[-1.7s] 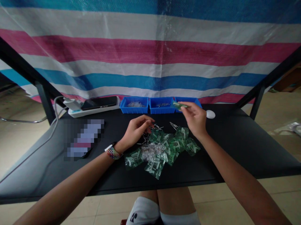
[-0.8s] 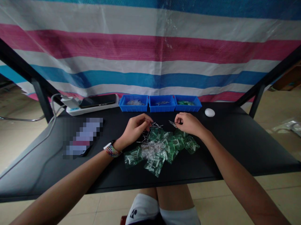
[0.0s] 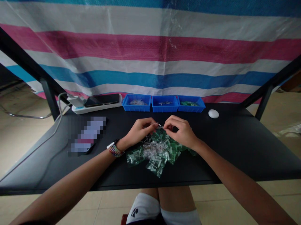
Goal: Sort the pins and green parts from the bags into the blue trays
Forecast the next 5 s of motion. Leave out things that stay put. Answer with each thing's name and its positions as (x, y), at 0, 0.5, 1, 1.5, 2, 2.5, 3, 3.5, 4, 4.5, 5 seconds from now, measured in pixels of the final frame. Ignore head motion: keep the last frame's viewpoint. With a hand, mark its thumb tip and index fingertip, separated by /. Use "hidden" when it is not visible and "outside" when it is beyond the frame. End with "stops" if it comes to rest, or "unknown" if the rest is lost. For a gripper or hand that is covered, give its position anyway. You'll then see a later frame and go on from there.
thin metal pin: (161, 127) (162, 123) (162, 125) (161, 125) (161, 124) (172, 98) hidden hidden hidden hidden hidden
thin metal pin: hidden hidden hidden hidden hidden (175, 125) (175, 125) (175, 125) (160, 126) (162, 124) (161, 124)
left hand: (160, 125)/(156, 130) (159, 124)/(155, 126) (159, 127)/(155, 126) (158, 124)/(153, 131) (159, 125)/(155, 127) (154, 123)/(154, 124) (154, 124)/(153, 126) (154, 124)/(153, 127) (159, 126)/(156, 132) (159, 125)/(156, 127) (157, 122)/(155, 128)
right hand: (166, 128)/(165, 131) (165, 125)/(167, 126) (164, 125)/(167, 130) (165, 126)/(166, 129) (164, 125)/(166, 125) (176, 101)/(175, 101) (178, 119)/(176, 119) (177, 125)/(176, 125) (163, 130)/(161, 130) (166, 125)/(167, 128) (166, 124)/(166, 126)

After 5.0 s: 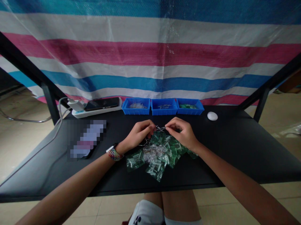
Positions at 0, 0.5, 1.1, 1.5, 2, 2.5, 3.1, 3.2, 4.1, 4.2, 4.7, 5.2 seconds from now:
thin metal pin: (161, 128) (161, 128) (161, 128) (177, 102) hidden hidden hidden hidden hidden hidden hidden hidden
thin metal pin: (176, 127) (176, 127) (176, 127) (176, 127) (176, 127) (169, 125) (163, 132) stops
left hand: (157, 126)/(155, 131) (159, 129)/(155, 133) (158, 129)/(154, 133) (158, 127)/(155, 131) (157, 127)/(154, 132) (155, 124)/(154, 124) (160, 133)/(156, 136) (160, 133)/(156, 136) (158, 128)/(156, 128) (157, 127)/(156, 131) (160, 131)/(156, 133) (161, 131)/(157, 131)
right hand: (166, 128)/(166, 129) (165, 129)/(166, 126) (165, 129)/(166, 132) (178, 102)/(179, 103) (179, 121)/(179, 122) (174, 126)/(173, 126) (168, 133)/(167, 135) (167, 132)/(167, 135) (165, 133)/(167, 134) (165, 133)/(168, 134) (167, 133)/(167, 130) (167, 132)/(169, 132)

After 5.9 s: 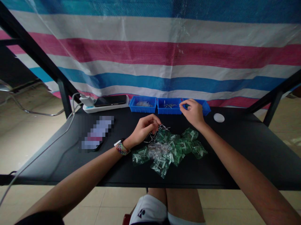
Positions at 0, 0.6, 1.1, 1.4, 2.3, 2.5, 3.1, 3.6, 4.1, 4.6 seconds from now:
small clear parts bag: hidden (158, 152) (159, 136) (164, 124) (165, 124) (165, 124) (165, 125) (168, 125) (167, 123) (163, 123)
left hand: (158, 124)/(160, 124) (156, 121)/(157, 122) (157, 121)/(159, 125) (165, 130)/(160, 130) (167, 128)/(162, 135) (168, 128)/(162, 135) (164, 124)/(162, 137) (166, 126)/(163, 131) (163, 122)/(154, 137) (161, 121)/(160, 127)
right hand: (181, 106)/(180, 107) (156, 156)/(154, 149) (160, 137)/(159, 139) (166, 122)/(164, 124) (165, 129)/(168, 129) (166, 127)/(166, 126) (170, 126)/(166, 126) (174, 130)/(166, 119) (170, 125)/(172, 125) (170, 128)/(165, 127)

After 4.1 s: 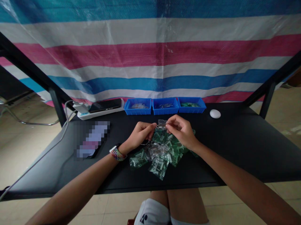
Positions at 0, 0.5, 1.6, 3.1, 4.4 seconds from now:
small clear parts bag: (162, 124) (159, 124) (141, 106) hidden hidden
small clear parts bag: hidden hidden (155, 146) (161, 127) (159, 129)
left hand: (158, 124)/(150, 140) (156, 123)/(156, 129) (141, 112)/(141, 113) (157, 125)/(154, 140) (159, 127)/(154, 140)
right hand: (165, 126)/(168, 125) (166, 129)/(160, 129) (159, 141)/(157, 144) (165, 128)/(165, 128) (166, 130)/(164, 128)

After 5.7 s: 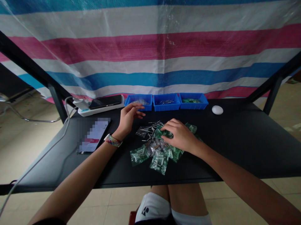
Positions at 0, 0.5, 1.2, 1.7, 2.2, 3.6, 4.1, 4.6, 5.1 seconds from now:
green parts bag: (162, 132) (163, 131) (166, 118) (164, 121) (164, 126) (162, 123) (163, 122) (200, 88) (190, 100)
left hand: (140, 107)/(142, 106) (146, 111)/(146, 113) (156, 118)/(157, 120) (162, 128)/(156, 129) (156, 118)/(156, 135) (161, 123)/(159, 130) (162, 124)/(160, 126) (158, 120)/(160, 124) (157, 120)/(158, 125)
right hand: (162, 136)/(161, 133) (163, 135)/(162, 131) (169, 119)/(168, 116) (163, 126)/(164, 121) (167, 126)/(165, 125) (168, 126)/(162, 126) (164, 126)/(166, 121) (205, 94)/(200, 87) (190, 106)/(189, 108)

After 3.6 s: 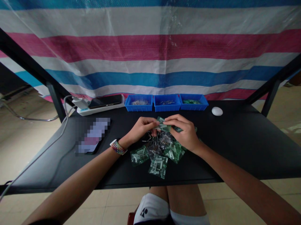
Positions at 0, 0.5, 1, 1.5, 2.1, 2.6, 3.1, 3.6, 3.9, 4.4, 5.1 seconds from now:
green parts bag: (163, 124) (163, 122) (200, 89) (190, 101) (190, 101) (190, 101) hidden hidden hidden hidden hidden
green parts bag: (191, 129) (191, 129) (191, 129) (191, 129) (191, 129) (188, 126) (177, 110) (165, 116) (166, 116) (162, 120) (161, 121)
left hand: (162, 123)/(159, 131) (163, 124)/(161, 127) (158, 120)/(161, 124) (157, 121)/(159, 125) (157, 121)/(157, 125) (157, 121)/(157, 125) (160, 122)/(159, 123) (164, 125)/(159, 125) (163, 124)/(155, 132) (159, 117)/(163, 131) (163, 124)/(159, 130)
right hand: (168, 127)/(162, 126) (165, 126)/(167, 121) (205, 95)/(200, 88) (190, 107)/(189, 109) (191, 121)/(189, 122) (188, 120)/(190, 121) (180, 111)/(184, 111) (167, 124)/(167, 119) (167, 123)/(169, 123) (167, 125)/(165, 124) (166, 125)/(166, 123)

